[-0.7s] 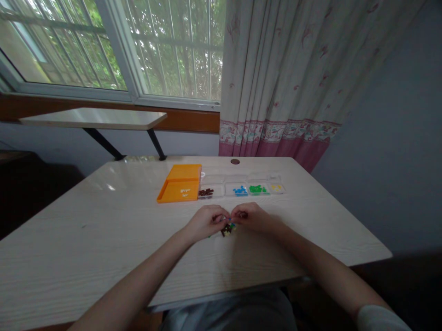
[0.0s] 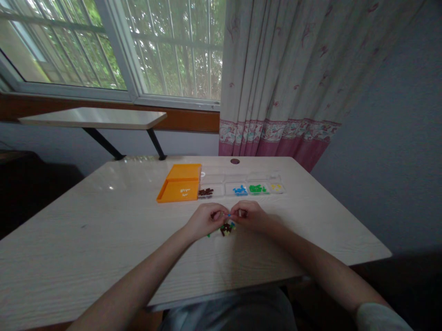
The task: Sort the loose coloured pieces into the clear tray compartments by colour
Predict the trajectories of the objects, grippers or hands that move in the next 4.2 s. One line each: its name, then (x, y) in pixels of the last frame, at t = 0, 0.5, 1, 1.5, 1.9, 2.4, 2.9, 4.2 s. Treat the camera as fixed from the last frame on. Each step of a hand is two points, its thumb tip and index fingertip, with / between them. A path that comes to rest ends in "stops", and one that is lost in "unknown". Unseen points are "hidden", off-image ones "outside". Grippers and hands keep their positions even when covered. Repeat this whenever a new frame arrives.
small blue piece: (229, 215) (246, 197) (246, 195) (246, 188) hidden hidden hidden hidden
small green piece: (209, 235) (209, 235) (209, 235) (209, 236) (210, 233) (219, 224) (227, 214) (247, 194)
left hand: (226, 217)/(228, 217) (217, 225)/(210, 227) (206, 242)/(204, 233) (209, 239)/(207, 234) (210, 238)/(212, 232) (220, 219)/(217, 224) (227, 216)/(226, 220) (216, 220)/(217, 222)
right hand: (231, 218)/(232, 216) (246, 200)/(246, 200) (248, 198)/(247, 197) (250, 188)/(249, 188) (242, 201)/(242, 200) (236, 215)/(234, 215) (232, 218)/(230, 215) (248, 195)/(246, 194)

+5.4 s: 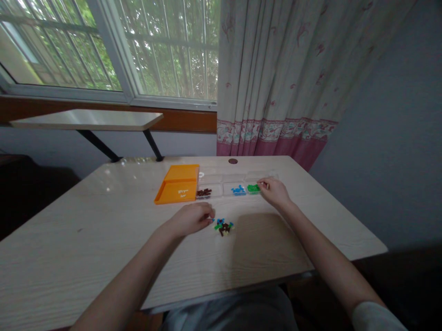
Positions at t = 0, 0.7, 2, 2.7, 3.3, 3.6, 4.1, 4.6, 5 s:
small blue piece: (213, 219) (224, 210) (242, 193) (243, 193) (244, 187) hidden hidden hidden hidden
small blue piece: hidden hidden (218, 220) hidden hidden hidden (224, 214) (226, 216) (234, 201)
left hand: (210, 219)/(213, 221) (224, 210)/(221, 216) (219, 216)/(215, 218) (216, 214)/(215, 217) (213, 217)/(216, 218) (214, 216)/(215, 219) (221, 213)/(221, 215) (224, 217)/(223, 217) (214, 219)/(223, 221)
right hand: (260, 184)/(258, 184) (228, 214)/(225, 210) (245, 195)/(243, 193) (246, 195)/(245, 192) (245, 188)/(245, 188) (243, 192)/(242, 191) (229, 215)/(227, 213) (228, 218)/(226, 217) (237, 202)/(236, 202)

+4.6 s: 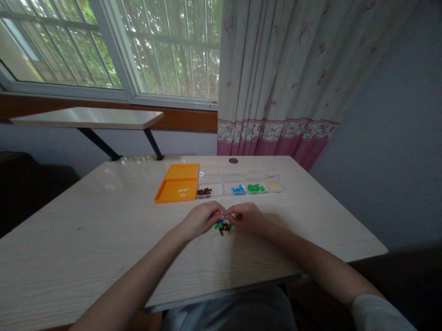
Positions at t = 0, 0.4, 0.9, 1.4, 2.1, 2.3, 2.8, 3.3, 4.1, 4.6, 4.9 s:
small blue piece: (226, 215) (234, 200) (243, 193) (243, 194) (242, 188) (242, 189) hidden hidden hidden hidden hidden
small blue piece: hidden (221, 220) hidden hidden (217, 215) (217, 215) (218, 214) (226, 212) (245, 194) stops
left hand: (224, 217)/(223, 217) (214, 218)/(223, 220) (215, 214)/(216, 216) (215, 214)/(217, 215) (215, 214)/(215, 215) (215, 215)/(215, 216) (217, 214)/(218, 215) (223, 214)/(224, 215) (211, 220)/(221, 222) (213, 215)/(215, 215) (212, 215)/(215, 215)
right hand: (229, 218)/(226, 217) (237, 202)/(236, 201) (246, 196)/(244, 196) (247, 196)/(243, 195) (245, 189)/(243, 189) (245, 190)/(244, 190) (230, 215)/(228, 214) (229, 215)/(227, 214) (248, 196)/(245, 196) (247, 195)/(244, 194) (247, 193)/(245, 192)

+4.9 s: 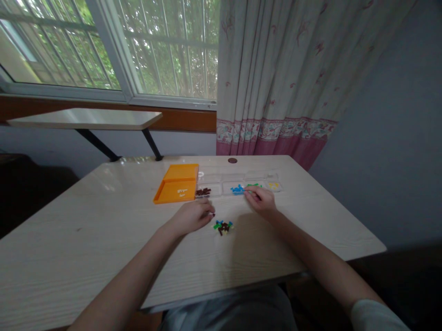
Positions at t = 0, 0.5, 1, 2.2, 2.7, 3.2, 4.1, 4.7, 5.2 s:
small brown piece: (213, 214) (217, 211) (223, 212) (208, 191) (208, 191) (203, 190) hidden hidden hidden
small blue piece: (231, 222) (231, 222) (231, 222) (231, 222) (230, 222) (230, 222) (226, 212) (226, 208) (243, 192)
left hand: (211, 215)/(214, 215) (215, 212)/(217, 211) (220, 217)/(223, 214) (207, 196)/(207, 192) (206, 196)/(207, 192) (202, 191)/(199, 191) (223, 215)/(224, 213) (222, 210)/(223, 210) (218, 218)/(219, 220)
right hand: (246, 193)/(244, 191) (240, 190)/(240, 190) (224, 215)/(225, 217) (236, 221)/(231, 220) (235, 222)/(231, 223) (236, 223)/(231, 222) (230, 213)/(228, 210) (230, 210)/(229, 208) (245, 194)/(244, 192)

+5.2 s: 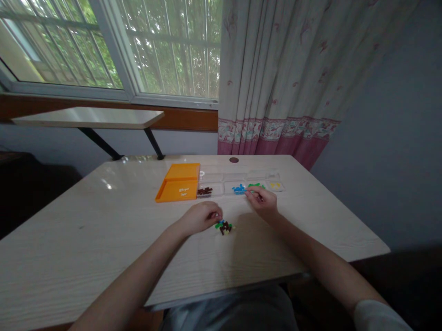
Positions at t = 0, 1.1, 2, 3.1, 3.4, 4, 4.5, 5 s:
small blue piece: (219, 222) (218, 217) (223, 213) (244, 194) (247, 193) (247, 193) (246, 186) hidden
small white piece: hidden hidden hidden hidden (215, 223) (216, 219) (214, 219) (225, 213)
left hand: (219, 217)/(221, 220) (213, 214)/(216, 216) (218, 213)/(219, 215) (210, 222)/(211, 224) (209, 226)/(213, 228) (210, 221)/(214, 222) (211, 222)/(212, 222) (220, 215)/(222, 214)
right hand: (247, 193)/(245, 192) (245, 188)/(244, 187) (231, 210)/(230, 209) (246, 196)/(244, 194) (249, 193)/(247, 192) (250, 193)/(247, 192) (247, 187)/(247, 187) (229, 215)/(227, 212)

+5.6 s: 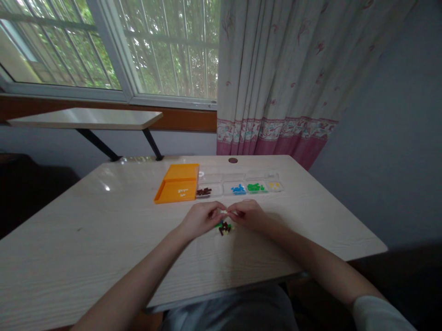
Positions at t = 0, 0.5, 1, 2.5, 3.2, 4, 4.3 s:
small white piece: (225, 211) (217, 206) (212, 199) hidden hidden hidden hidden
small white piece: hidden hidden hidden (229, 214) (226, 215) (214, 196) (215, 196)
left hand: (224, 215)/(224, 212) (215, 209)/(216, 208) (211, 201)/(210, 197) (221, 214)/(224, 214) (222, 216)/(224, 217) (212, 200)/(213, 198) (212, 201)/(213, 199)
right hand: (229, 215)/(229, 213) (233, 222)/(231, 219) (236, 229)/(232, 228) (230, 216)/(232, 213) (231, 218)/(230, 215) (237, 231)/(233, 229) (237, 229)/(233, 227)

